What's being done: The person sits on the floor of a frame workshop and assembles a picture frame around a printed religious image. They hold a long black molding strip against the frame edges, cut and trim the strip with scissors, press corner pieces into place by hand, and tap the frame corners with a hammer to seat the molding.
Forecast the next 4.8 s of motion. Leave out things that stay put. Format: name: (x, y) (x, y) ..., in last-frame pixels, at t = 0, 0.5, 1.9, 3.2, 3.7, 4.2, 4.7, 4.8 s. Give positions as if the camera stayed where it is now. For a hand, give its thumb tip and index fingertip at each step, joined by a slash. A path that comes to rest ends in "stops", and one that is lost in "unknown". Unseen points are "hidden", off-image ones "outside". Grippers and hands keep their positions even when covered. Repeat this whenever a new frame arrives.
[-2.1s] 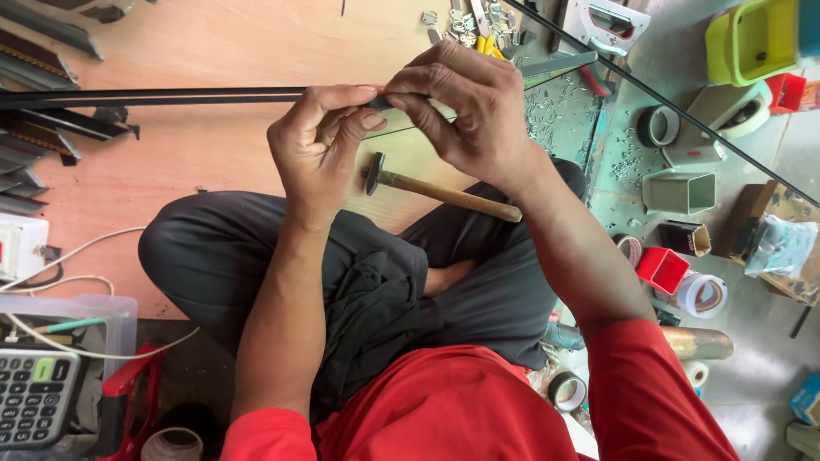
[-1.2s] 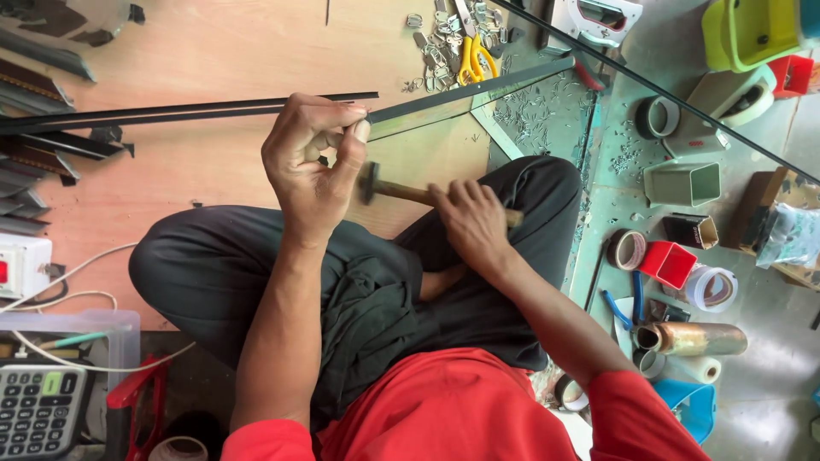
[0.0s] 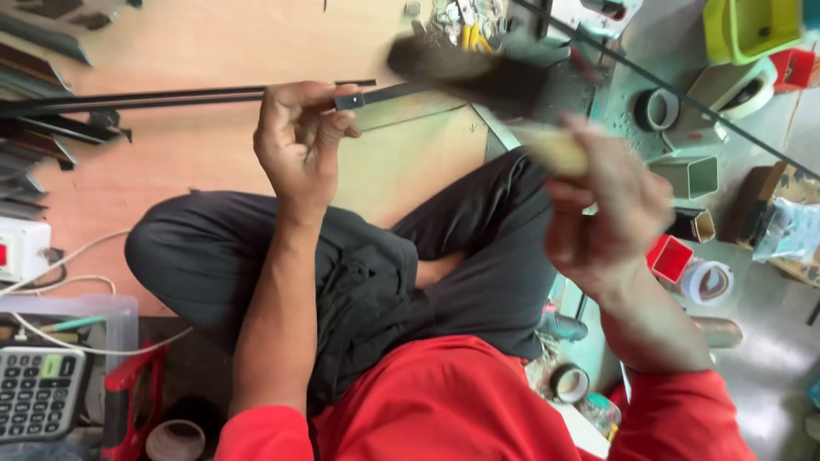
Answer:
wooden-handled hammer: (532, 128) (423, 209) (417, 199) stops
black-edged picture frame: (416, 97) (254, 117) (255, 97) (287, 105) (276, 100) (274, 103) (266, 108) (266, 109)
left hand: (347, 113)/(331, 98) (142, 76)/(141, 56) (408, 131)/(354, 114) (399, 128)/(380, 103) (412, 133)/(400, 103) (425, 125)/(398, 109) (421, 127)/(395, 117) (422, 128)/(395, 115)
right hand: (550, 178)/(528, 143) (453, 230)/(430, 202) (418, 122)/(436, 112) (538, 109)/(538, 103) (547, 108)/(550, 105) (515, 93)/(513, 88) (419, 123)/(423, 108) (417, 123)/(420, 110)

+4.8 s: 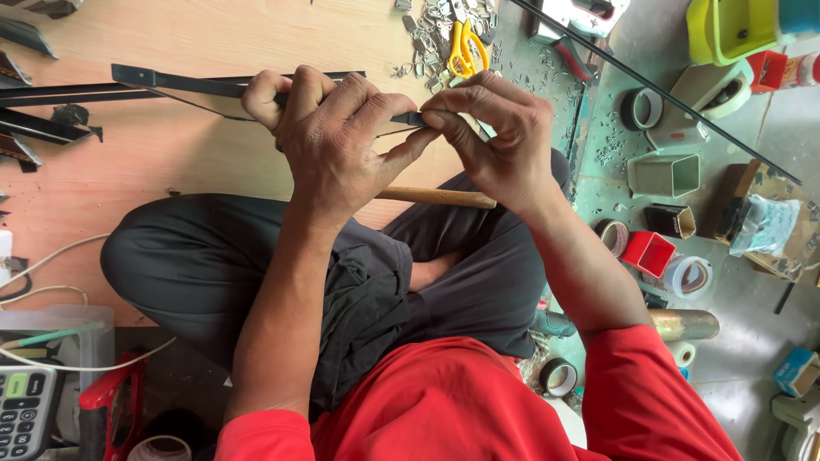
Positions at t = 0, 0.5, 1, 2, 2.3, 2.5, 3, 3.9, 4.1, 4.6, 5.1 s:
wooden-handled hammer: (416, 195) (416, 195) (405, 189) (538, 150) (605, 172) (497, 144) (448, 199) (413, 212) stops
black-edged picture frame: (263, 100) (269, 89) (283, 92) (279, 102) (276, 105) (266, 100) (268, 95) (396, 94) (424, 93) (428, 91) (392, 89)
small black corner piece: (415, 119) (421, 116) (428, 113) (428, 120) (423, 123) (411, 116) (412, 98) (520, 50) (552, 49) (558, 45) (518, 53)
left hand: (431, 122)/(403, 109) (428, 120)/(419, 110) (421, 118)/(414, 116) (425, 115)/(413, 106) (408, 120)/(402, 103) (398, 111)/(400, 103) (395, 105)/(389, 89) (283, 125)/(282, 110) (324, 114)/(320, 92) (327, 111)/(319, 102) (265, 92)/(259, 92)
right hand: (426, 117)/(430, 103) (437, 119)/(437, 101) (405, 205)/(401, 167) (576, 194)/(588, 165) (615, 209)/(633, 178) (561, 180)/(549, 149) (475, 224)/(462, 194) (500, 92)/(506, 89) (535, 76)/(542, 75) (556, 77)/(556, 78) (522, 104)/(525, 100)

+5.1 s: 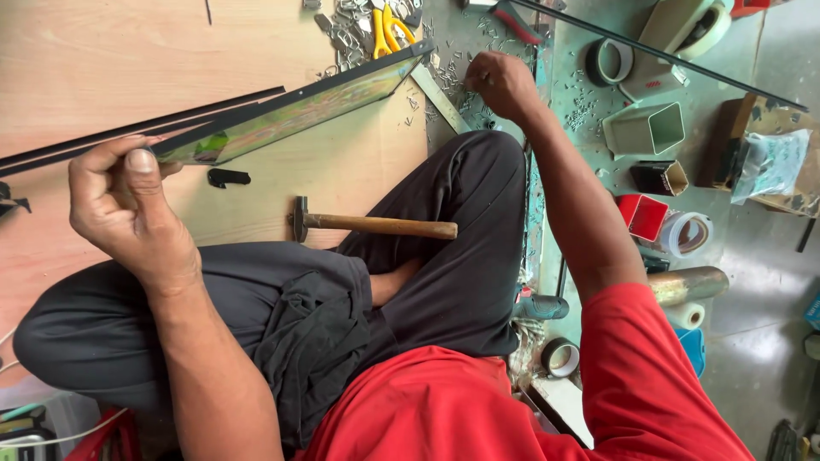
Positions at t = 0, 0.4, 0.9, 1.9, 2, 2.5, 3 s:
wooden-handled hammer: (368, 224) (368, 224) (368, 224) (368, 224) (368, 224) (347, 207) (298, 152)
black-edged picture frame: (292, 111) (302, 117) (297, 119) (326, 116) (326, 109) (318, 114) (338, 109)
small black corner piece: (423, 47) (441, 60) (438, 62) (447, 66) (447, 60) (442, 66) (453, 66)
left hand: (138, 147)/(137, 145) (179, 143)/(180, 143) (195, 144)/(186, 128) (199, 145)/(187, 140) (196, 145)/(184, 141) (201, 145)/(190, 140) (209, 144)/(194, 139)
right hand: (468, 86)/(471, 81) (522, 52)/(520, 51) (211, 132)/(208, 117) (234, 159)/(181, 148) (250, 169)/(185, 163) (361, 229)/(347, 208) (339, 180)/(289, 142)

